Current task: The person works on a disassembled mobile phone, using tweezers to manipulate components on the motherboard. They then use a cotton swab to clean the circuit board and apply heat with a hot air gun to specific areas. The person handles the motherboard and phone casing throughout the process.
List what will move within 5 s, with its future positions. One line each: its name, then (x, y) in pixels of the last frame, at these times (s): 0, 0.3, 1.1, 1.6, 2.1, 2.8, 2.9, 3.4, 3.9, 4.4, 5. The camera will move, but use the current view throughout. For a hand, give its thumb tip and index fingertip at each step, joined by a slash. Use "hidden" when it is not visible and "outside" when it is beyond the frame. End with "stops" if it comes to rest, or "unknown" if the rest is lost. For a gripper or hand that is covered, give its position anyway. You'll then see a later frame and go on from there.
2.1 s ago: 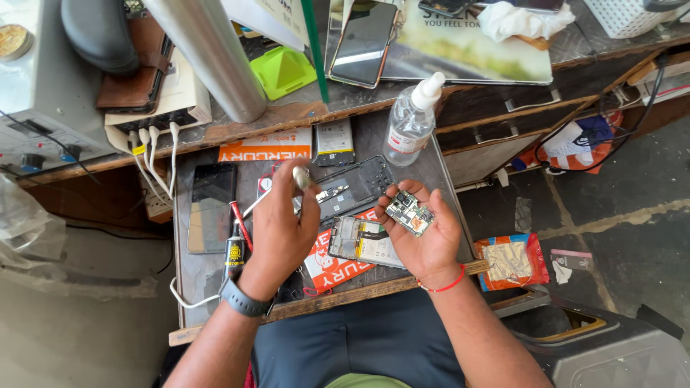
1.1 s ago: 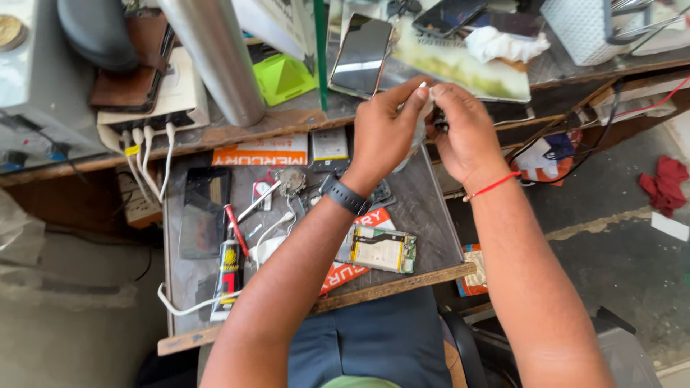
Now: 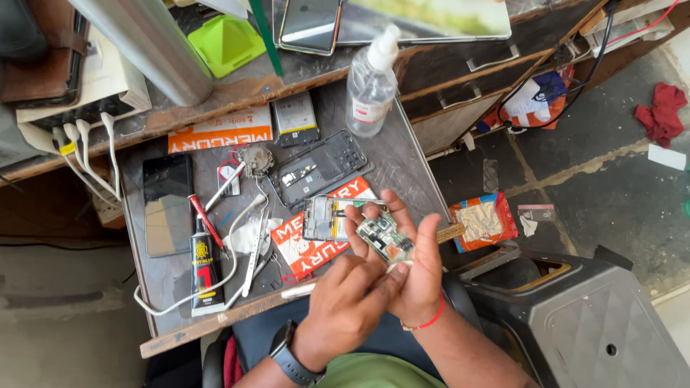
small green phone motherboard: (385, 237) (377, 243) (366, 249) (370, 247) (369, 257) (374, 254) (375, 255) (373, 258) (371, 262) (371, 267) (368, 269)
white cleaning brush: (343, 279) (319, 276) (311, 287) (331, 295) (336, 294) (333, 300) (303, 284) (294, 276) (305, 287) (309, 277) (317, 284)
left hand: (369, 272)/(384, 249) (365, 281)/(381, 259) (350, 287)/(363, 261) (367, 289)/(382, 261) (372, 281)/(382, 258) (364, 308)/(380, 282) (355, 300)/(363, 275) (336, 281)/(346, 262) (328, 272)/(335, 255) (341, 268)/(352, 245) (346, 275)/(361, 247)
right hand: (442, 217)/(386, 196) (432, 215)/(373, 200) (422, 215)/(351, 204) (427, 222)/(358, 203) (434, 235)/(356, 208) (429, 225)/(362, 201) (429, 228)/(363, 204) (425, 228)/(361, 207) (430, 233)/(353, 222) (436, 257)/(343, 238) (438, 265)/(341, 241)

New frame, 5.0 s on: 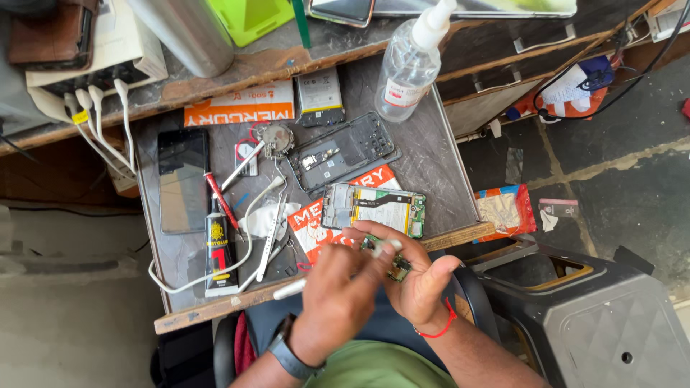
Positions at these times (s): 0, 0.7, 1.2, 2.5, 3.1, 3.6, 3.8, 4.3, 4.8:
small green phone motherboard: (389, 259) (389, 247) (388, 238) (380, 243) (391, 249) (390, 250) (392, 250) (380, 257) (374, 272)
white cleaning brush: (335, 271) (350, 279) (354, 275) (336, 279) (315, 278) (309, 271) (311, 274) (316, 301) (325, 295)
left hand: (366, 263)/(386, 236) (375, 274)/(399, 247) (388, 271)/(406, 247) (378, 281)/(388, 261) (364, 287)/(378, 261) (366, 287)/(374, 266) (366, 292)/(382, 268) (360, 295)/(373, 261) (354, 282)/(351, 278)
right hand: (468, 263)/(361, 227) (482, 249)/(372, 212) (488, 236)/(378, 201) (477, 229)/(365, 204) (451, 209)/(370, 208) (447, 211)/(368, 212) (448, 209)/(368, 211) (439, 214)/(368, 213) (473, 272)/(395, 215)

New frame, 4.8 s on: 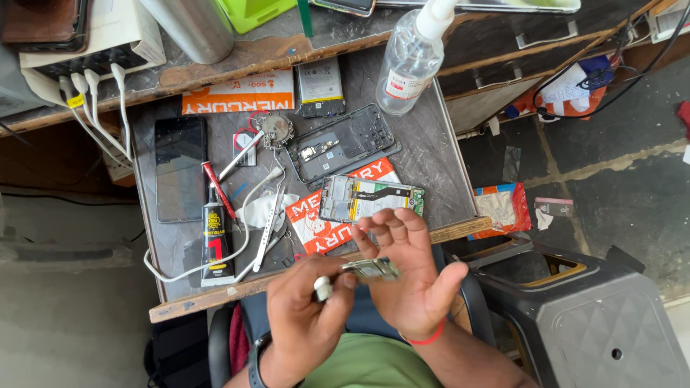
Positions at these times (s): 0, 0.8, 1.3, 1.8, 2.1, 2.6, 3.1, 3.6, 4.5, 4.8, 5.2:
small green phone motherboard: (371, 269) (395, 244) (397, 249) (392, 257) (387, 254) (391, 258) (392, 255) (391, 267) (391, 270) (389, 270) (370, 290)
white cleaning brush: (321, 292) (320, 277) (319, 260) (318, 257) (336, 270) (323, 267) (311, 263) (312, 274) (317, 280) (317, 280) (313, 297)
left hand: (351, 279)/(348, 275) (351, 266)/(357, 249) (366, 271)/(381, 250) (358, 259)/(372, 237) (365, 269)/(377, 246) (367, 271)/(378, 253) (351, 278)/(367, 254) (341, 276)/(359, 254) (347, 277)/(356, 257) (348, 276)/(354, 258) (335, 284)/(330, 261)
right hand: (470, 270)/(393, 212) (453, 215)/(388, 200) (461, 217)/(374, 202) (457, 217)/(363, 210) (458, 219)/(359, 213) (461, 225)/(363, 215) (453, 218)/(375, 208) (456, 226)/(373, 212) (463, 237)/(374, 213) (460, 237)/(373, 215) (431, 252)/(351, 241)

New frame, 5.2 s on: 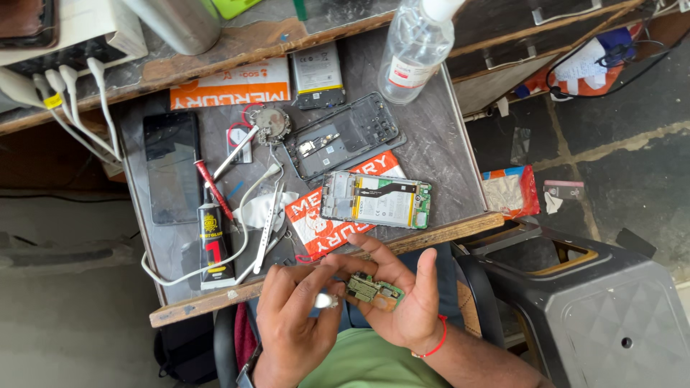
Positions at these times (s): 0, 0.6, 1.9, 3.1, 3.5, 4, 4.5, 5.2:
small green phone motherboard: (375, 291) (374, 294) (362, 304) (350, 293) stops
white cleaning brush: (315, 302) (298, 302) (294, 306) (280, 301) stops
left hand: (337, 286)/(332, 263) (342, 291)/(340, 273) (336, 306)/(335, 277) (325, 300)/(323, 279) (324, 300)/(322, 280) stops
right hand: (441, 249)/(354, 237) (442, 252)/(351, 238) (409, 279)/(338, 235) (349, 202)/(346, 188) (351, 200)/(349, 187) (350, 205)/(345, 188) (351, 202)/(347, 188) (349, 197)/(350, 186)

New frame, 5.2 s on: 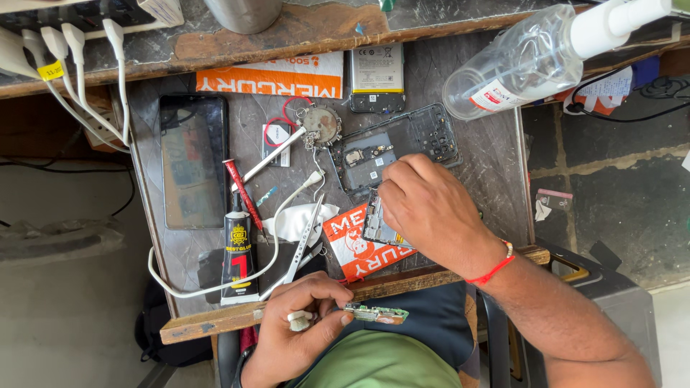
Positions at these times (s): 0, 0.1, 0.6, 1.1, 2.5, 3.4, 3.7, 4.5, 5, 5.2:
small green phone motherboard: (376, 314) (375, 314) (373, 317) (372, 330) (354, 343) (362, 275) (369, 286) (407, 314) (413, 330) (412, 327)
white cleaning brush: (295, 319) (293, 320) (289, 322) (286, 333) (271, 332) (301, 299) (306, 306) (335, 327) (337, 339) (338, 343)
left hand: (347, 320)/(346, 302) (347, 320)/(345, 302) (343, 320)/(343, 303) (344, 329)/(340, 313) (326, 339)/(326, 321) (335, 286)/(331, 269) (344, 291)/(341, 273) (377, 322)/(376, 309) (382, 326)/(384, 319) (384, 329)/(386, 326)
right hand: (386, 208)/(390, 196) (397, 203)/(402, 193) (480, 176)/(485, 173) (463, 193)/(475, 187) (452, 202)/(458, 187) (418, 317)/(422, 274) (419, 350)/(407, 323) (396, 322)/(386, 296) (397, 325)/(398, 325) (399, 325)/(397, 339)

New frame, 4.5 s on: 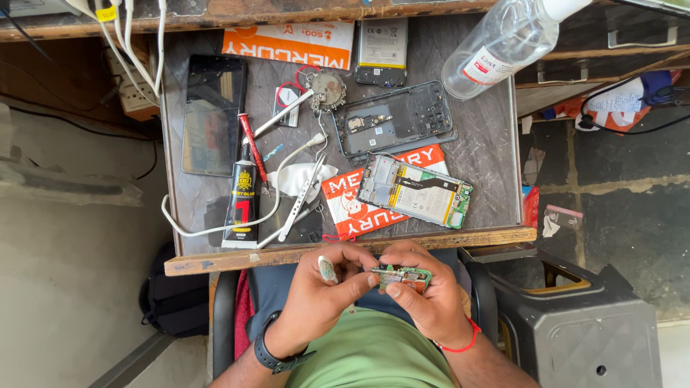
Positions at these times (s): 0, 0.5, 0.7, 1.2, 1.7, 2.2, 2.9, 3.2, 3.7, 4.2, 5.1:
small green phone motherboard: (402, 278) (406, 288) (405, 285) (404, 288) (406, 273) (421, 249) (413, 259) (414, 256) (410, 268) (410, 263) (414, 243)
white cleaning brush: (333, 280) (334, 288) (334, 291) (333, 292) (337, 281) (357, 278) (363, 267) (367, 267) (353, 263) (340, 276) (367, 277)
left hand: (373, 280)/(374, 269) (377, 283)/(379, 274) (378, 285)/(380, 280) (379, 284)/(381, 280) (380, 275)/(375, 251) (388, 268)/(392, 252) (398, 265)/(410, 255) (400, 271)/(413, 262) (385, 259)/(396, 248) (378, 272)/(381, 262) (402, 288)/(418, 277)
right hand: (391, 285)/(385, 262) (392, 288)/(392, 279) (394, 287)/(390, 290) (391, 286)/(389, 287) (400, 280)/(390, 249) (467, 248)/(414, 211) (454, 254)/(388, 225) (459, 252)/(389, 224) (456, 252)/(385, 229) (458, 243)/(388, 223) (462, 235)/(410, 200)

